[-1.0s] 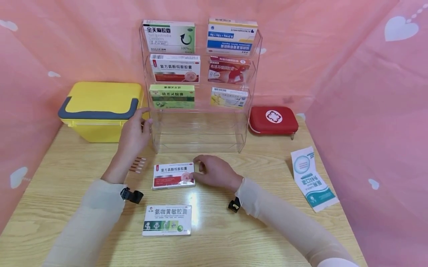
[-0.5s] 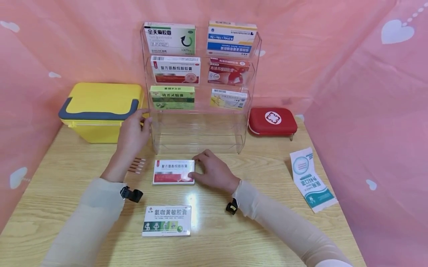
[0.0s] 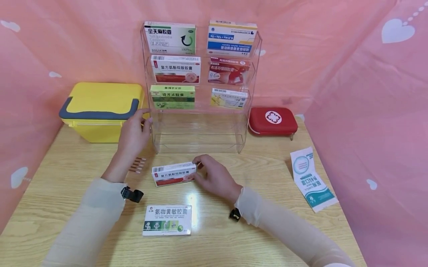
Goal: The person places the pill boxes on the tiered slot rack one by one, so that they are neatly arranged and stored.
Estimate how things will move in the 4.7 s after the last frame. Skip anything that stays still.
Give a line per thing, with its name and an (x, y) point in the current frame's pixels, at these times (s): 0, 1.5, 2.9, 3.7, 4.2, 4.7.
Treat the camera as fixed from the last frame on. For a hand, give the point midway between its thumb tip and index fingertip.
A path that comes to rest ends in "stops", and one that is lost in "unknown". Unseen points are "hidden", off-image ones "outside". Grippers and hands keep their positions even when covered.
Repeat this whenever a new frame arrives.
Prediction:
red and white pill box: (175, 174) (175, 120) stops
white and green pill box: (167, 220) (167, 220) (172, 207) (177, 201) (222, 118) (219, 116)
right hand: (199, 169) (201, 119) (197, 203) (203, 199) (249, 117) (241, 113)

